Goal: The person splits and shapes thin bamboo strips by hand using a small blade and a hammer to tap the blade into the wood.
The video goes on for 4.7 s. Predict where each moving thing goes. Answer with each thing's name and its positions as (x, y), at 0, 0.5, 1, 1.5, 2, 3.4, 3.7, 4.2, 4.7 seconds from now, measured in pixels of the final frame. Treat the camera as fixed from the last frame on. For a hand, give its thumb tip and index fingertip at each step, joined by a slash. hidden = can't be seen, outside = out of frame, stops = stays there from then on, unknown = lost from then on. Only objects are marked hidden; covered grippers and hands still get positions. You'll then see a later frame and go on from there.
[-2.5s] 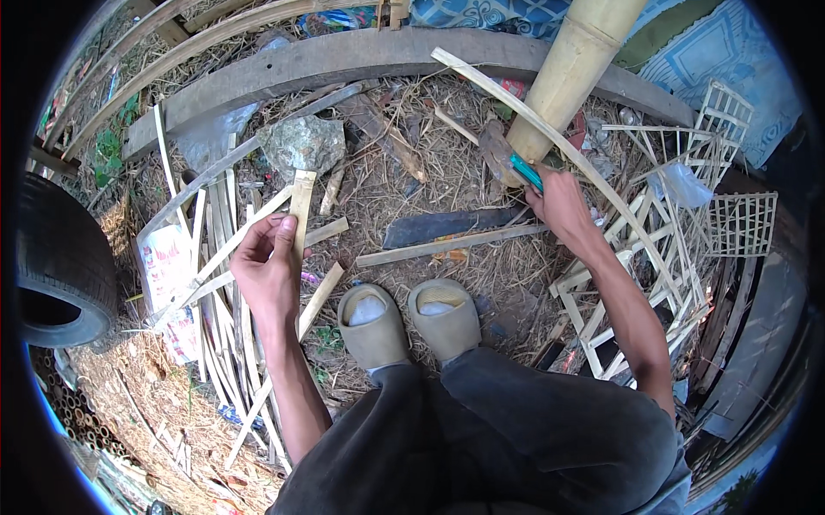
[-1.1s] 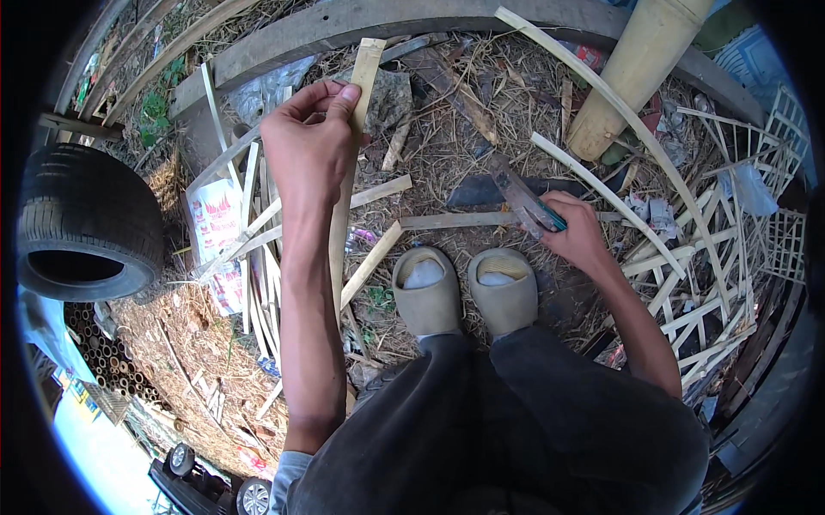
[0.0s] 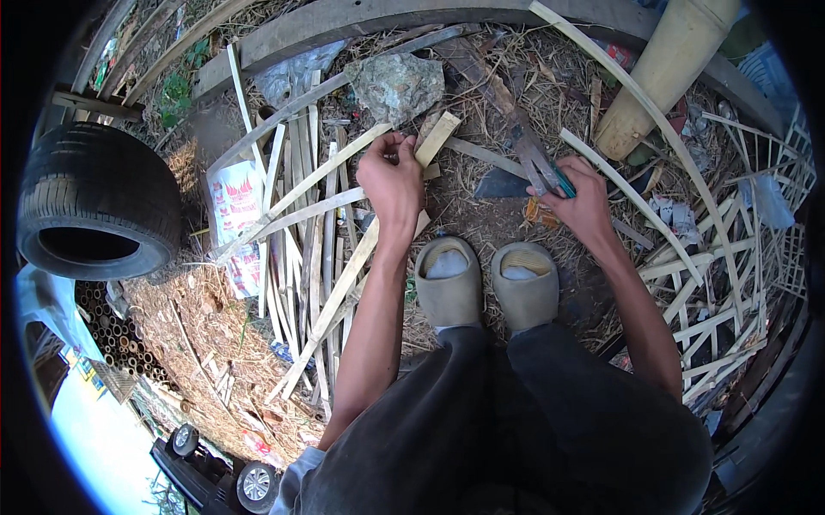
claw hammer with green handle: (559, 180) (530, 167) (520, 164) (523, 149) (549, 183) (537, 154) (540, 157) (537, 141) (519, 147)
long pale bamboo strip: (361, 255) (355, 269) (356, 270) (353, 261) (370, 267) (446, 138) (422, 135) (354, 277) (334, 255)
short grey bamboo strip: (518, 170) (484, 161) (574, 229) (552, 232) (534, 234) (526, 220) stops
left hand: (409, 139)/(403, 142) (418, 152)/(415, 153) (450, 156)/(449, 148) (441, 134)/(442, 116) (471, 145)/(468, 134) (436, 148)/(437, 132) (413, 143)/(410, 128) (450, 168)/(452, 151) (442, 161)/(447, 139)
right hand: (533, 190)/(550, 177) (497, 171)/(521, 173) (505, 175)/(526, 168) (512, 165)/(529, 158) (525, 195)/(540, 190) (502, 174)/(520, 172) (506, 167)/(531, 174) (499, 150)/(535, 174) (488, 164)/(518, 173)

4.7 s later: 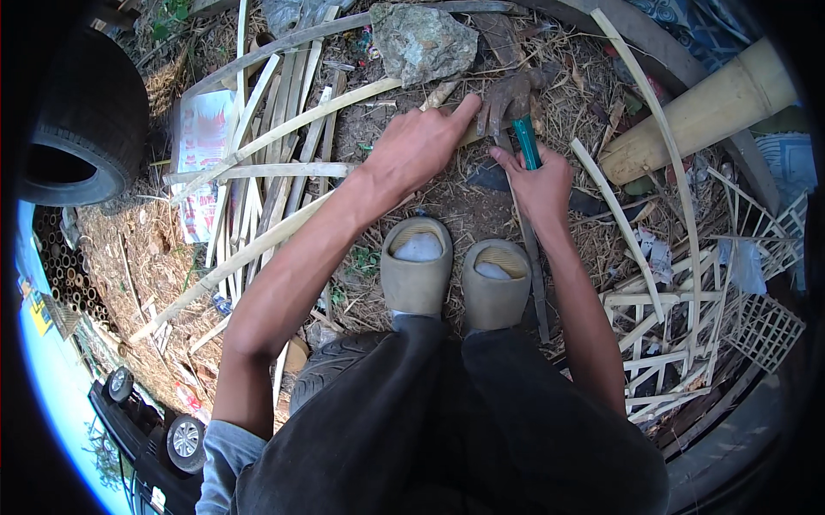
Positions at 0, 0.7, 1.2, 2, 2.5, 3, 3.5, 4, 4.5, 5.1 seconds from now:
claw hammer with green handle: (527, 144) (535, 146) (568, 154) (540, 136) (538, 132) (546, 152) (561, 158) (579, 177) (548, 190) (538, 184)
long pale bamboo strip: (307, 214) (332, 194) (332, 194) (332, 194) (332, 194) (332, 194) (332, 194) (330, 189) (333, 191) (327, 193)
left hand: (445, 136)/(458, 114) (448, 114)/(437, 102) (451, 121)/(453, 105) (434, 125)/(441, 108) (433, 152)/(432, 140) (463, 173)/(447, 138) (494, 173)/(495, 147) (499, 135)/(496, 123) (492, 139)/(495, 127) (491, 139)/(494, 128)
right hand: (490, 153)/(518, 170) (512, 140)/(520, 164) (532, 144)/(547, 181) (503, 130)/(531, 164) (499, 130)/(527, 161) (487, 159)/(522, 182) (510, 157)/(546, 176) (547, 162)/(554, 208) (555, 178)/(541, 232) (547, 180)/(534, 230)

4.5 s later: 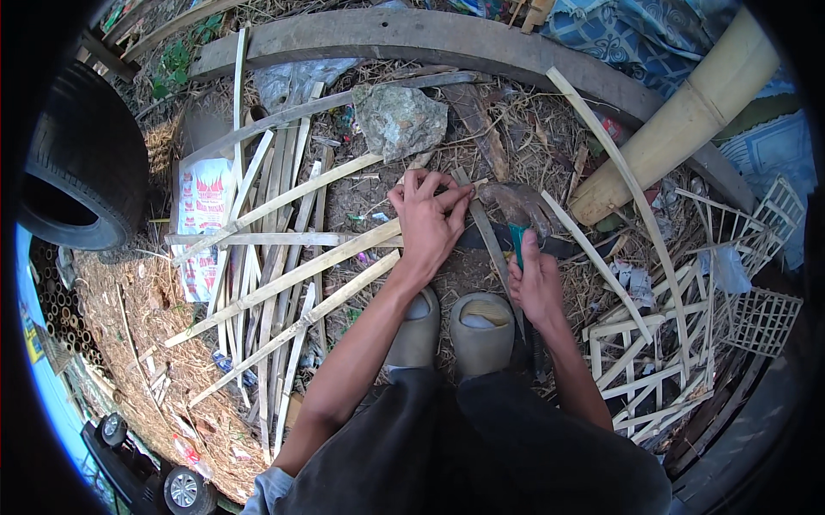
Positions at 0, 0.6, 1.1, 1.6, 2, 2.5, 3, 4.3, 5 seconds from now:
claw hammer with green handle: (520, 242) (511, 238) (521, 230) (524, 233) (520, 235) (540, 238) (517, 233) (505, 233) (516, 233)

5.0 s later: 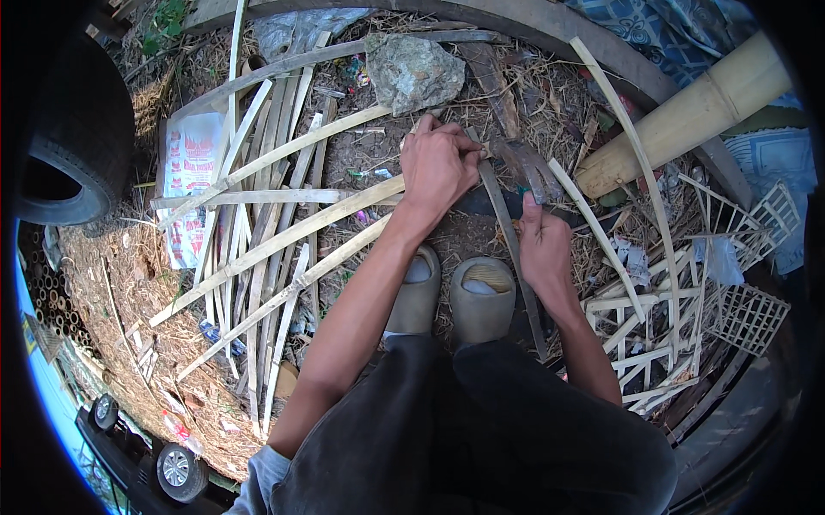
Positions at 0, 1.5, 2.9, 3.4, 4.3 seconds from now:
claw hammer with green handle: (526, 198) (494, 153) (530, 195) (532, 194) (523, 199)
short grey bamboo strip: (513, 245) (518, 267) (514, 240) (503, 219) (495, 226)
left hand: (473, 157)/(475, 149) (476, 158)/(464, 153) (474, 150)/(467, 144) (458, 152)/(455, 146) (441, 162)/(445, 158)
right hand: (527, 190)/(527, 236) (487, 157)/(490, 154) (510, 185)/(513, 198) (499, 194)/(517, 200) (488, 204)/(503, 208)

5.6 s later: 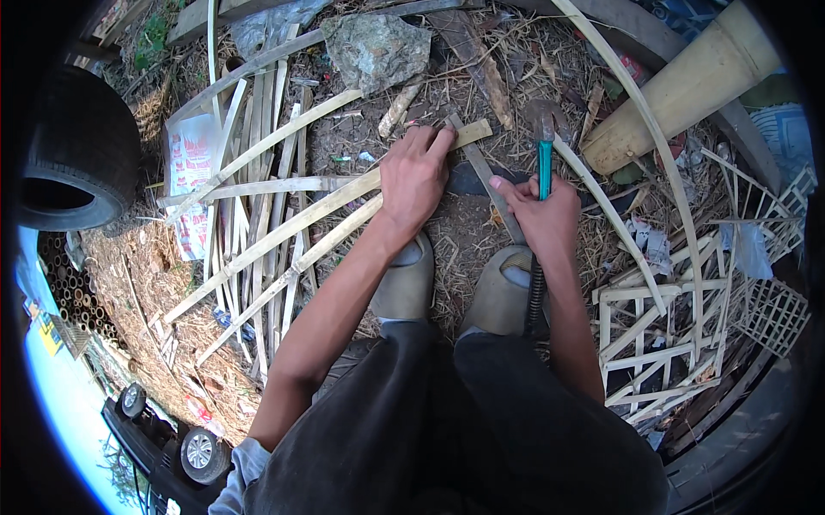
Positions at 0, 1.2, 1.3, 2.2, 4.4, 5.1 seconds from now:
claw hammer with green handle: (545, 170) (542, 194) (541, 191) (563, 212) (575, 252) (575, 247)
long pale bamboo strip: (320, 210) (292, 228) (289, 228) (282, 225) (308, 227) (318, 227)
short grey bamboo strip: (507, 214) (496, 242) (496, 242) (496, 242) (480, 212) (487, 236)
left hand: (440, 154)/(447, 137) (397, 159)/(396, 158) (391, 158)/(389, 155) (374, 141)/(373, 140) (424, 143)/(419, 143) (444, 144)/(445, 130)
right hand: (495, 182)/(521, 200) (515, 199)/(541, 204) (515, 203)/(542, 208) (522, 206)/(557, 215) (463, 194)/(480, 188) (564, 247)/(581, 235)

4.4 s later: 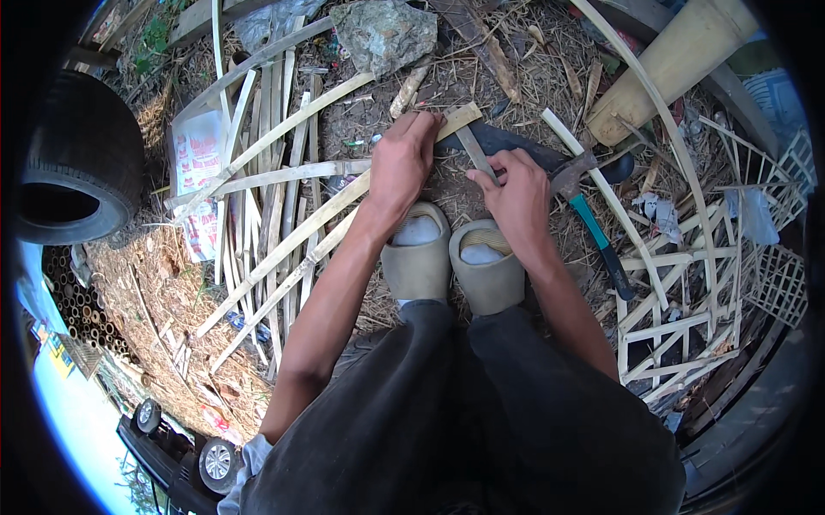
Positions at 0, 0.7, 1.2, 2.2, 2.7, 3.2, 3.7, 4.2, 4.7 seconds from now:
claw hammer with green handle: (590, 224) (589, 221) (588, 219) (532, 185) (518, 163) (509, 165) (513, 165) (607, 156) (516, 155)
long pale bamboo strip: (325, 214) (335, 212) (341, 205) (335, 210) (326, 216) (326, 218) (329, 215) (318, 221) (327, 216)
short grey bamboo strip: (496, 188) (505, 204) stops
left hand: (437, 125)/(431, 126) (456, 125)/(456, 112) (448, 126)/(453, 115) (447, 130)/(454, 120) (452, 133)/(456, 124) (454, 132)/(458, 122) (457, 134)/(460, 121) (451, 131)/(456, 120) (454, 137)/(457, 127)
right hand: (477, 174)/(492, 167) (577, 222)/(593, 209) (575, 219)/(590, 206) (531, 197)/(532, 177) (510, 174)/(513, 151) (509, 175)/(514, 152) (518, 179)/(524, 154) (604, 167)/(604, 152) (514, 168)/(515, 142)

